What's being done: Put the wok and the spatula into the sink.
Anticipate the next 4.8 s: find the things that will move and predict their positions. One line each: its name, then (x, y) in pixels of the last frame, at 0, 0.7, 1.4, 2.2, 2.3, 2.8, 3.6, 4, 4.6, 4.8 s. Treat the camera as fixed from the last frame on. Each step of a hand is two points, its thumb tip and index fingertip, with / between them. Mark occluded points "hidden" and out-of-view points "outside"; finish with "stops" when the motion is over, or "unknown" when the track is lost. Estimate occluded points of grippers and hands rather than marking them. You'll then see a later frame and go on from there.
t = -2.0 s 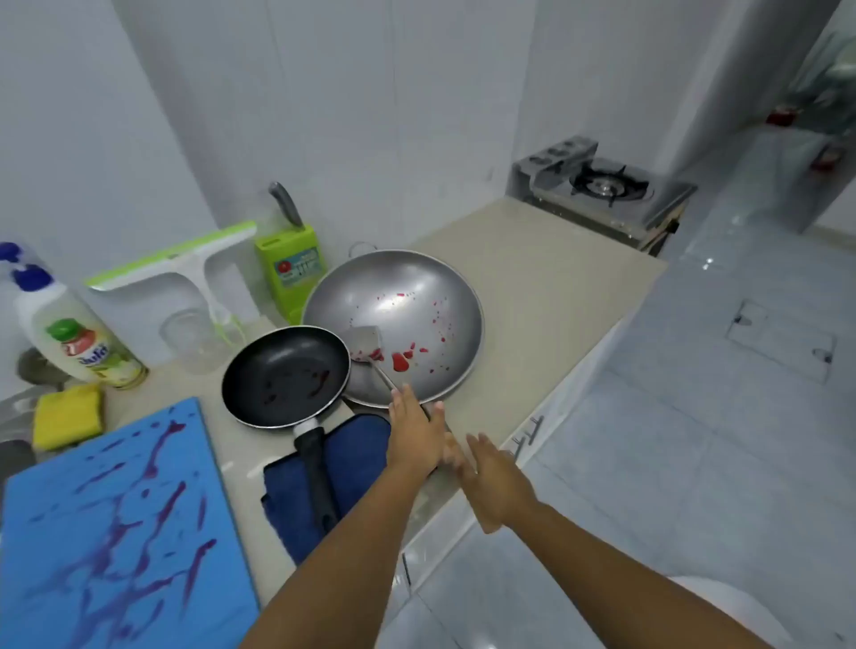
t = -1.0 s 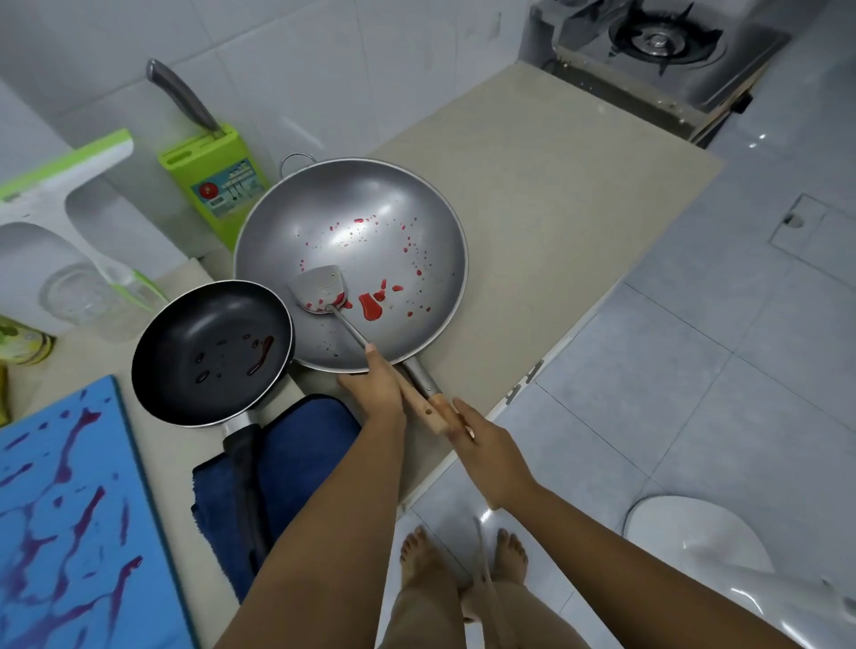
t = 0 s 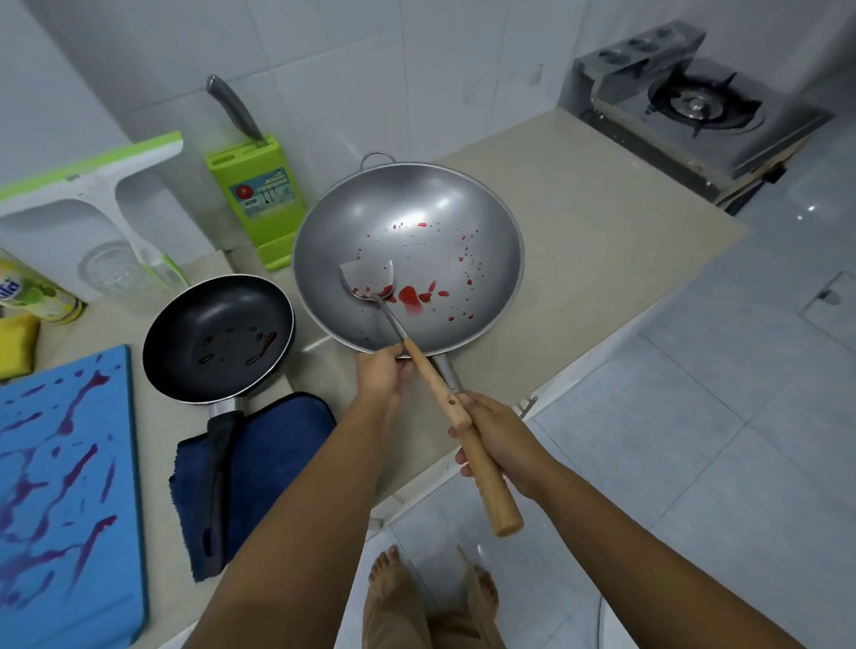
steel wok with wooden handle: (408, 260) (222, 255) outside outside outside outside outside outside outside outside
metal spatula with wooden handle: (403, 336) (238, 362) outside outside outside outside outside outside outside outside
left hand: (403, 354)/(405, 342) (215, 398)/(229, 382) outside outside outside outside outside outside outside outside
right hand: (462, 397)/(448, 398) (279, 539)/(265, 547) outside outside outside outside outside outside outside outside

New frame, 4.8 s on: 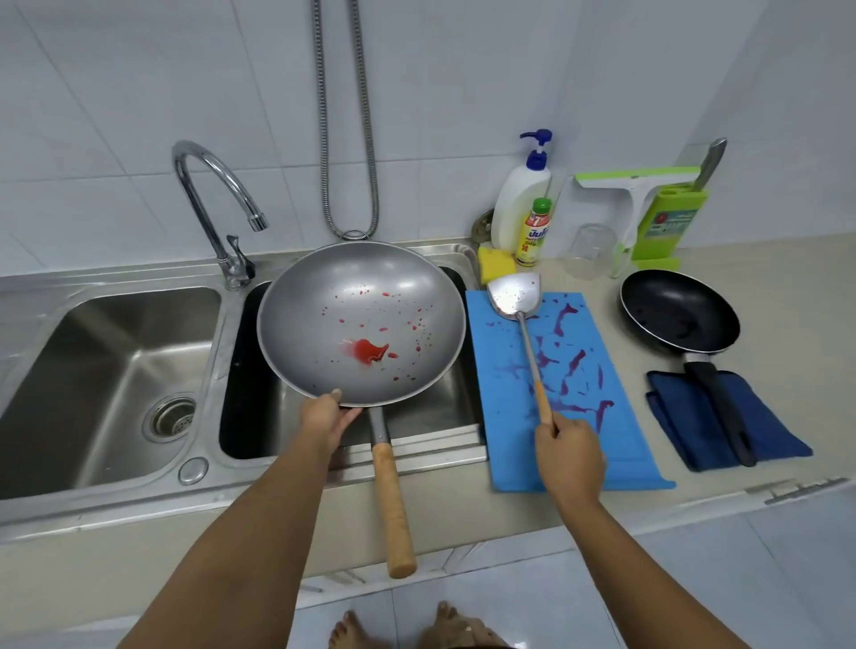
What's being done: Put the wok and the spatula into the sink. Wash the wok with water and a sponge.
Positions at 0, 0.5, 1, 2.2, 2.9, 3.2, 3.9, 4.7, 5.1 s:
metal spatula with wooden handle: (534, 368) (539, 381) (546, 387) stops
chrome faucet lever: (235, 249) (235, 249) (235, 249) (238, 244) (234, 271) stops
left hand: (340, 396)/(333, 385) (340, 397)/(333, 386) (340, 394)/(338, 389) (246, 267)/(242, 230) (236, 314)/(230, 273) (240, 325)/(234, 285) (241, 333)/(237, 292) (243, 346)/(235, 302) (240, 346)/(233, 302)
right hand: (551, 426)/(544, 443) (518, 426)/(537, 394) (362, 440)/(376, 398) (360, 432)/(371, 399) stops

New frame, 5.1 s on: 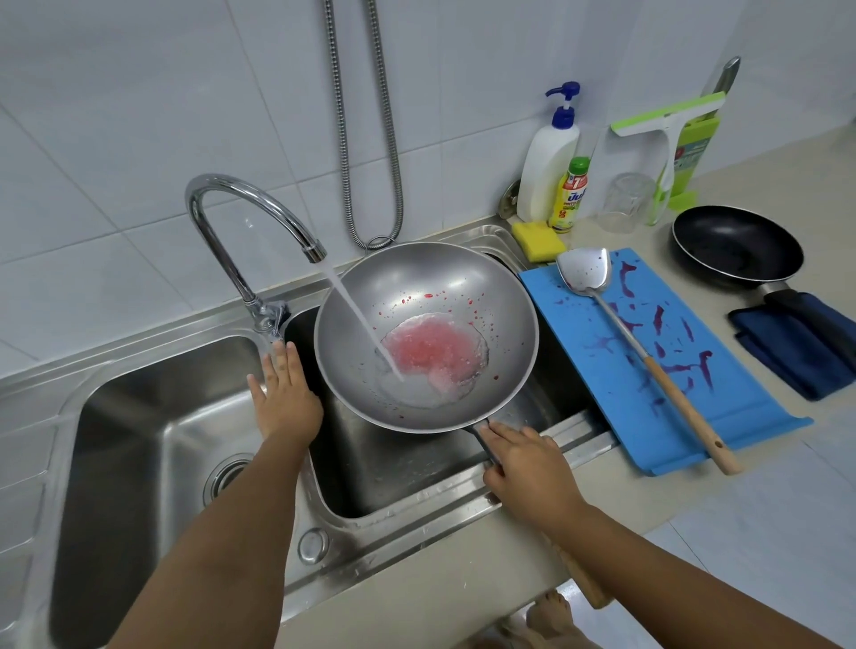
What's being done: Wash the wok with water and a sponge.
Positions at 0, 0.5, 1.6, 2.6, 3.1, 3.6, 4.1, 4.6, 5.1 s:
steel wok with wooden handle: (427, 337) (426, 337) (434, 335) (432, 337) (421, 345) (412, 355) stops
yellow sponge: (538, 241) (538, 241) (538, 241) (518, 227) (437, 371) (420, 392) (404, 405) (416, 414) (413, 417)
chrome faucet lever: (274, 317) (274, 300) (268, 286) stops
left hand: (303, 392)/(282, 347) (283, 327)/(262, 279) (369, 406)/(365, 411) (367, 411)/(368, 416) (340, 413)/(329, 418) (320, 419)/(310, 422) (319, 419)/(305, 418) stops
right hand: (486, 456)/(479, 415) (488, 457)/(478, 416) (492, 453)/(479, 417) (520, 236)/(528, 220) (446, 388)/(422, 370) (437, 408)/(407, 392) (415, 426)/(392, 403) (428, 434)/(405, 413) (423, 437)/(404, 416)

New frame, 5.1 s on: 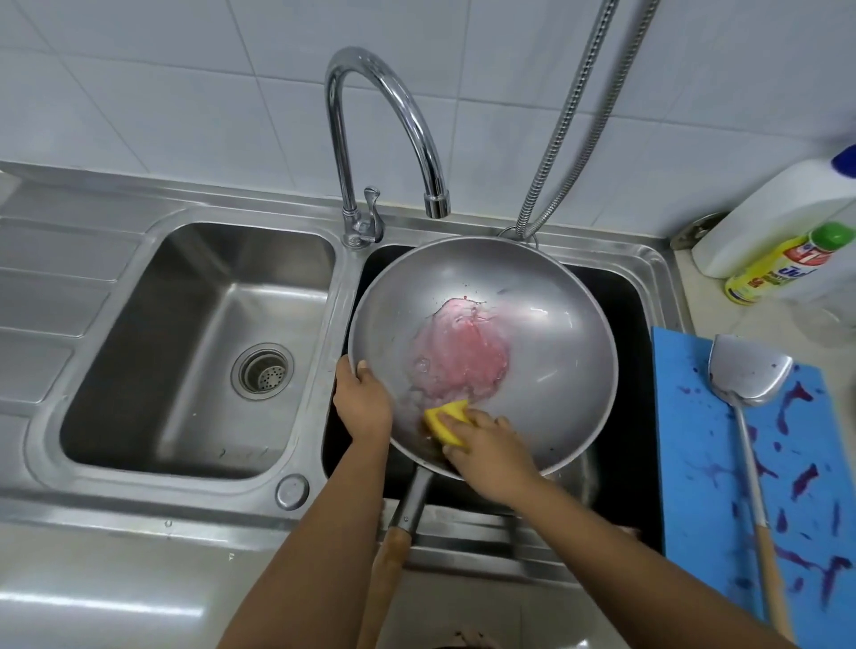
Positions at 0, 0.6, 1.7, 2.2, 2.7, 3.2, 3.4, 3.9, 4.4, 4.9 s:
yellow sponge: (448, 420) (463, 436) (427, 403) (412, 366) (383, 301) (426, 247) (387, 272) (419, 321) (446, 357) (463, 423)
left hand: (358, 363)/(346, 354) (358, 357)/(354, 351) (357, 354)/(348, 347) (360, 356)/(359, 353) (360, 354)/(353, 349) (362, 353)/(355, 346) (364, 352)/(355, 346) (365, 350)/(368, 349) (364, 355)/(357, 346) (365, 351)/(368, 345)
right hand: (447, 446)/(440, 410) (456, 452)/(453, 422) (425, 426)/(422, 392) (425, 396)/(407, 358) (395, 338)/(373, 296) (430, 293)/(414, 240) (414, 315)/(378, 273) (436, 363)/(410, 320) (436, 386)/(439, 348) (459, 444)/(456, 408)

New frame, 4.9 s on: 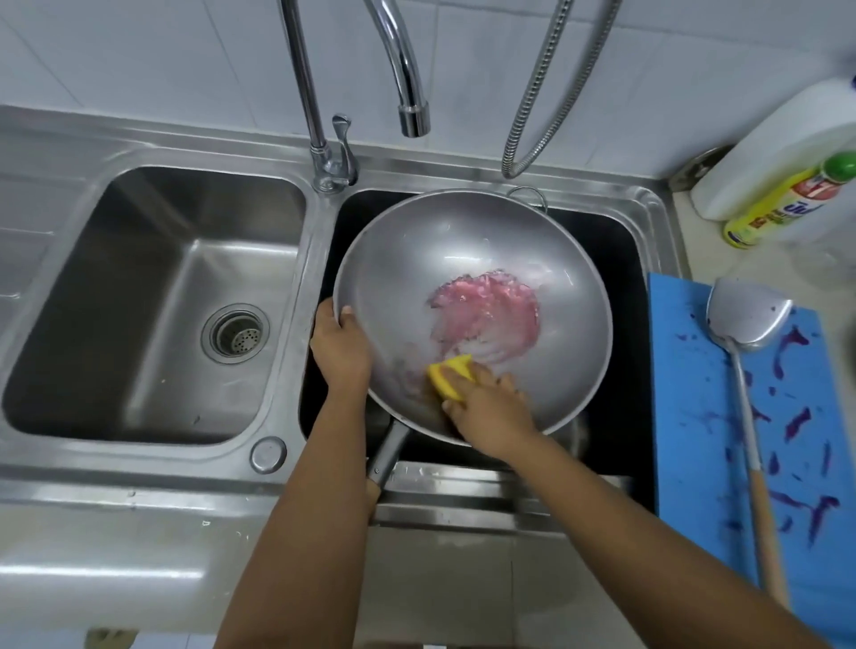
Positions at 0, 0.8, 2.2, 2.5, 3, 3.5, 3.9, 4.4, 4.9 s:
yellow sponge: (451, 376) (575, 358) (394, 361) (486, 340) (454, 278) (373, 249) (420, 212) (548, 264) (560, 343)
right hand: (447, 400)/(443, 364) (575, 401)/(572, 376) (400, 384)/(389, 346) (493, 366)/(480, 333) (447, 309)/(449, 269) (376, 289)/(368, 238) (419, 247)/(420, 195) (544, 296)/(539, 256) (569, 372)/(551, 343)

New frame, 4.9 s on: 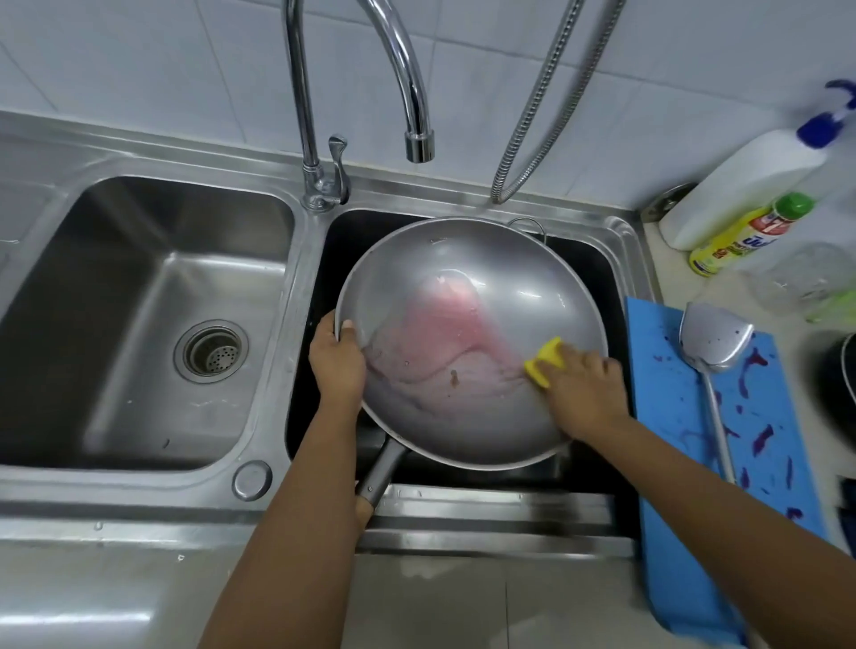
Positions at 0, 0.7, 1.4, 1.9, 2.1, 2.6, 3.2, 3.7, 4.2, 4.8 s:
yellow sponge: (544, 363) (462, 443) (532, 423) (494, 398) (413, 383) (433, 364) (418, 358) (455, 358) (431, 395) (433, 420)
right hand: (554, 391)/(535, 363) (469, 445)/(474, 459) (532, 436)/(527, 436) (495, 412)/(487, 395) (412, 407)/(409, 370) (433, 392)/(433, 351) (426, 382)/(417, 344) (462, 385)/(455, 353) (424, 398)/(421, 392) (420, 422)/(420, 405)

